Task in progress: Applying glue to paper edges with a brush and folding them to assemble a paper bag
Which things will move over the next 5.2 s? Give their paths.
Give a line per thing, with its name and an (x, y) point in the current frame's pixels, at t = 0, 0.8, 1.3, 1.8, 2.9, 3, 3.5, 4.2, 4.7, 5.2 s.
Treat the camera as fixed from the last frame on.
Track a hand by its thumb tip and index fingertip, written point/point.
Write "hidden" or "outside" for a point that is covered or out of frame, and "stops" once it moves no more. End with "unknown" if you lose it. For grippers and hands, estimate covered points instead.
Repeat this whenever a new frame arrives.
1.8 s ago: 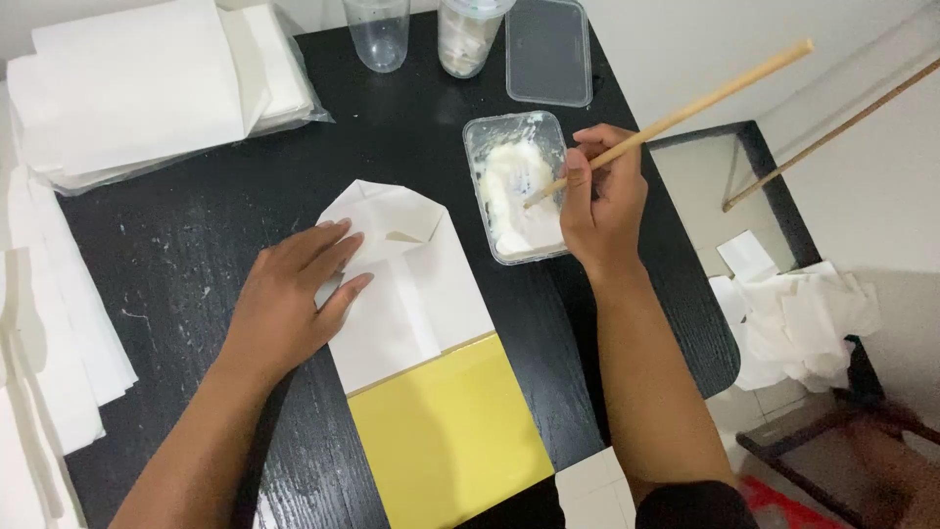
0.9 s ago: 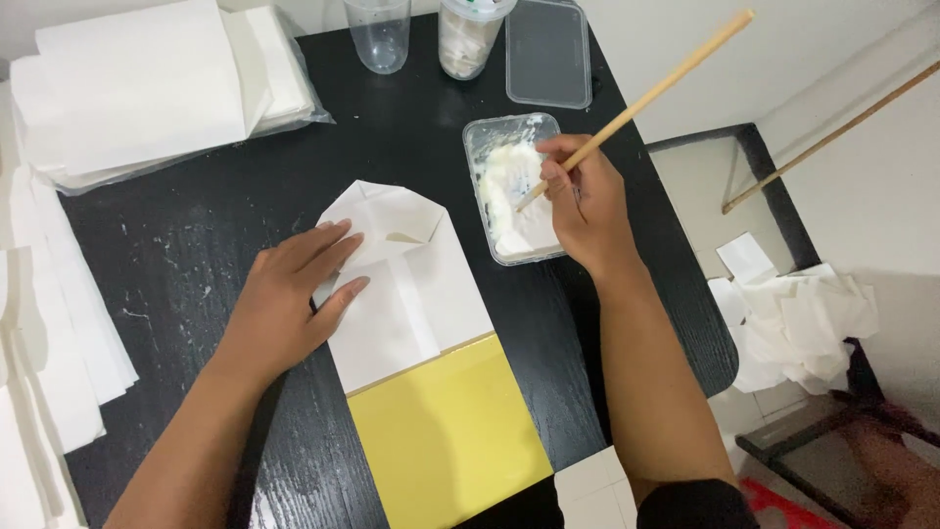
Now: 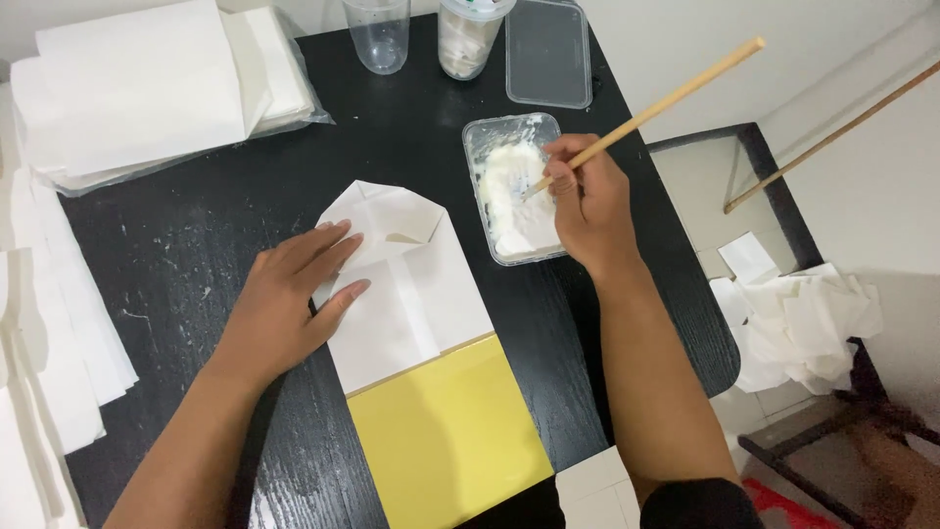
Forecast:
long wooden-handled brush: (642, 121) (677, 124) (654, 137) (663, 147) (675, 128) (678, 127) (698, 177) (600, 208) (548, 214) (470, 214)
white paper bag on a yellow template: (423, 360) (423, 360) (423, 360) (423, 360) (423, 360) (423, 360) (423, 360) (420, 359) (415, 359) (404, 361)
left hand: (360, 286)/(357, 244) (359, 287)/(357, 245) (358, 289)/(357, 245) (360, 288)/(356, 245) (358, 289)/(356, 245) (359, 288)/(357, 244) (360, 286)/(358, 245) (321, 269)/(349, 254) (335, 277)/(353, 269) (325, 278)/(330, 265)
right hand: (558, 156)/(549, 153) (579, 147)/(567, 142) (561, 157)/(557, 145) (562, 164)/(564, 146) (599, 133)/(601, 125) (594, 133)/(600, 125) (601, 166)/(611, 154) (526, 210)/(528, 194) (484, 238)/(483, 211) (440, 217)/(436, 218)

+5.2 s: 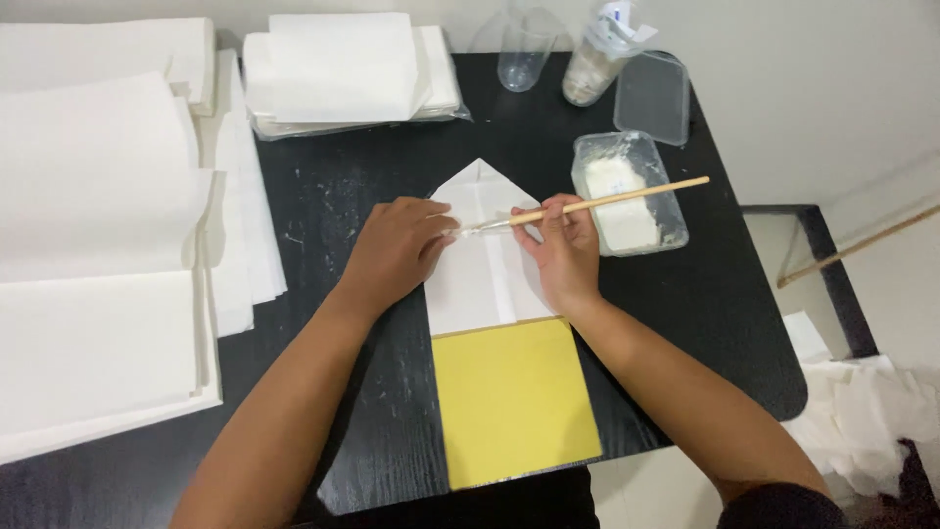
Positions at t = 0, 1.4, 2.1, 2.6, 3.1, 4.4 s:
long wooden-handled brush: (583, 206) (557, 175) (547, 173) (556, 169) (559, 167) (553, 161)
white paper bag on a yellow template: (499, 323) (471, 304) stops
left hand: (449, 238)/(453, 230) (457, 237)/(460, 214) (483, 270)/(473, 232) (499, 284)/(467, 225) (499, 287)/(466, 237) (501, 288)/(469, 241)
right hand: (559, 203)/(550, 207) (547, 162)/(529, 169) (525, 161)/(522, 165) (522, 160)/(522, 163) (489, 188)/(507, 167) (482, 196)/(495, 170)

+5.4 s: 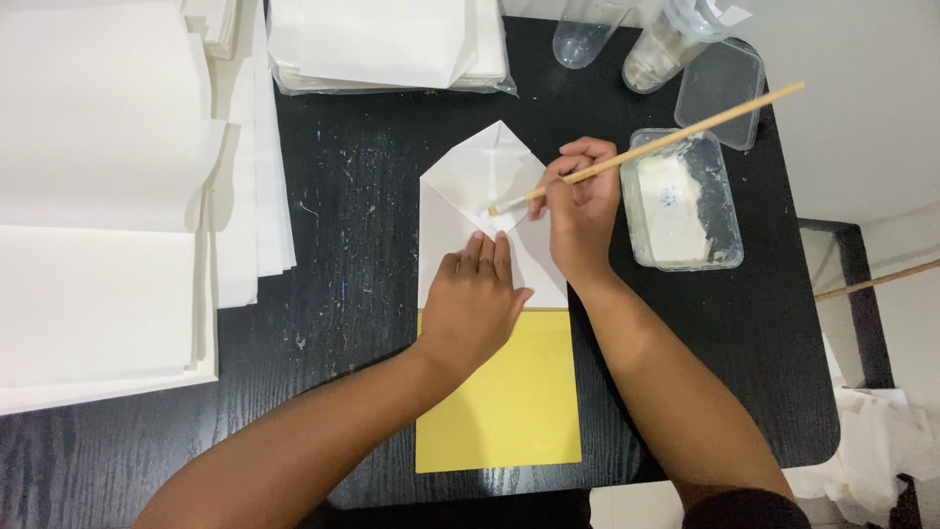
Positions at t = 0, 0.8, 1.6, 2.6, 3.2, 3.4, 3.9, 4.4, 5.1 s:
long wooden-handled brush: (645, 150) (668, 159) (635, 145) (645, 150) (676, 156) (651, 169) (657, 162) (688, 166) (660, 172)
left hand: (530, 289)/(502, 242) (493, 256)/(486, 228) (474, 234)/(491, 218) stops
right hand: (547, 186)/(568, 158) (595, 153)/(614, 141) (547, 175)/(565, 168) (549, 185)/(566, 177) (574, 184)/(591, 167) (560, 197)/(574, 174) (563, 202)/(574, 174) (581, 188)/(594, 166) (555, 207)/(564, 182)

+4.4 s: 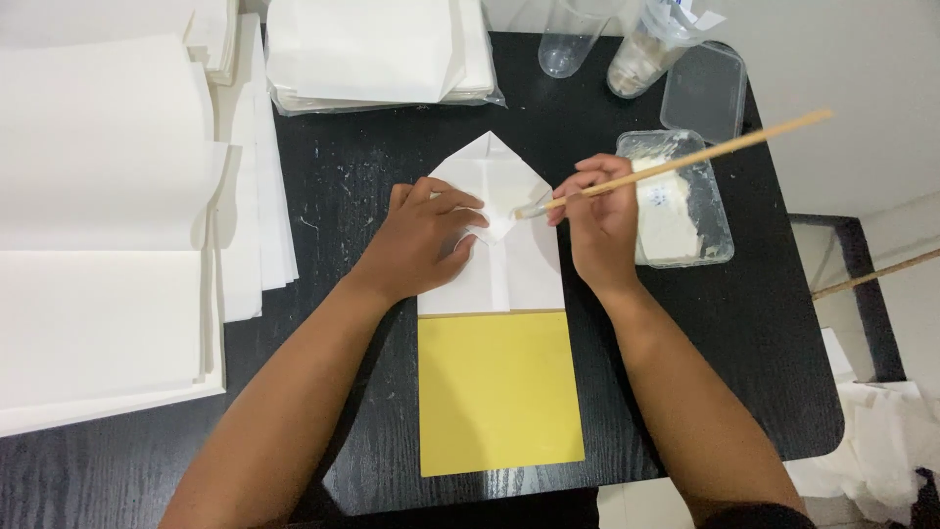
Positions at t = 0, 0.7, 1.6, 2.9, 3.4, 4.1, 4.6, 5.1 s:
long wooden-handled brush: (671, 165) (644, 171) (640, 170) (659, 161) (644, 147) (631, 191) (628, 184) (629, 161)
left hand: (470, 239)/(481, 227) (471, 239)/(482, 227) (471, 238)/(482, 218) (468, 239)/(474, 205) (468, 239)/(479, 221) (462, 242)/(472, 193) (468, 242)/(478, 199) (472, 240)/(481, 225)
right hand: (570, 190)/(582, 169) (545, 210)/(553, 186) (553, 183)/(566, 174) (570, 178)/(580, 181) (558, 175)/(568, 181) (530, 195)/(539, 182) (527, 205)/(534, 189) (545, 195)/(554, 177)

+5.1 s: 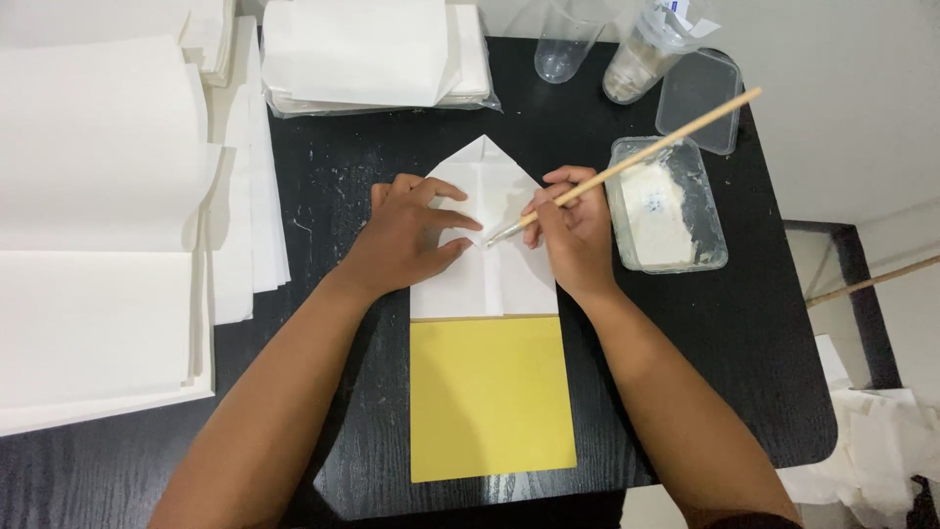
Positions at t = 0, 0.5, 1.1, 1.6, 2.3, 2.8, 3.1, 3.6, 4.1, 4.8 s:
long wooden-handled brush: (623, 166) (651, 168) (704, 254) (759, 219) (683, 211) stops
left hand: (466, 243)/(475, 229) (464, 244)/(472, 230) (462, 242)/(475, 212) (466, 245)/(478, 206) (465, 243)/(479, 208) (464, 242)/(474, 206) (461, 237)/(472, 203) (465, 217)/(477, 194) (470, 208)/(472, 180) (462, 223)/(449, 218)
right hand: (540, 199)/(549, 182) (549, 194)/(556, 183) (612, 196)/(595, 181) (713, 158)/(689, 158) (699, 182)/(674, 164) (551, 242)/(515, 198) (508, 242)/(488, 208) (500, 218)/(492, 186) (501, 216)/(497, 181) (508, 219)/(507, 205)

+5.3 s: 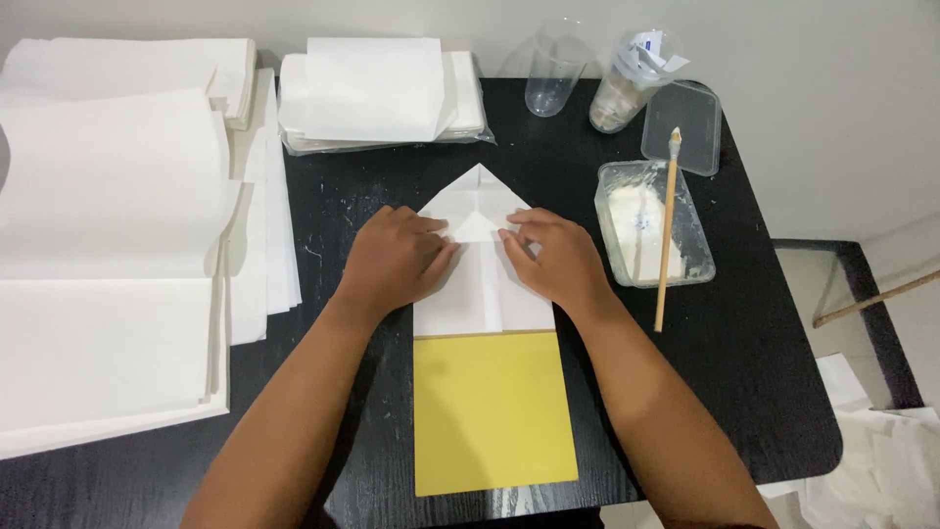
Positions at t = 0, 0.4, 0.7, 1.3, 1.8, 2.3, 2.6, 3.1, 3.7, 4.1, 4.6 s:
left hand: (456, 245)/(442, 250) (456, 246)/(449, 248) (453, 248)/(445, 246) (460, 260)/(455, 242) (470, 257)/(464, 235) (476, 256)/(473, 227) (459, 243)/(454, 233) (473, 246)/(446, 244) (454, 237)/(451, 219) (451, 237)/(462, 233) (449, 239)/(455, 220)
right hand: (504, 234)/(515, 253) (490, 254)/(479, 230) (493, 242)/(488, 228) (499, 237)/(500, 234) (494, 240)/(486, 234) (499, 234)/(493, 233) (503, 224)/(504, 231) (500, 222)/(502, 229) (495, 232)/(483, 223) (504, 231)/(507, 243) (496, 232)/(501, 205)

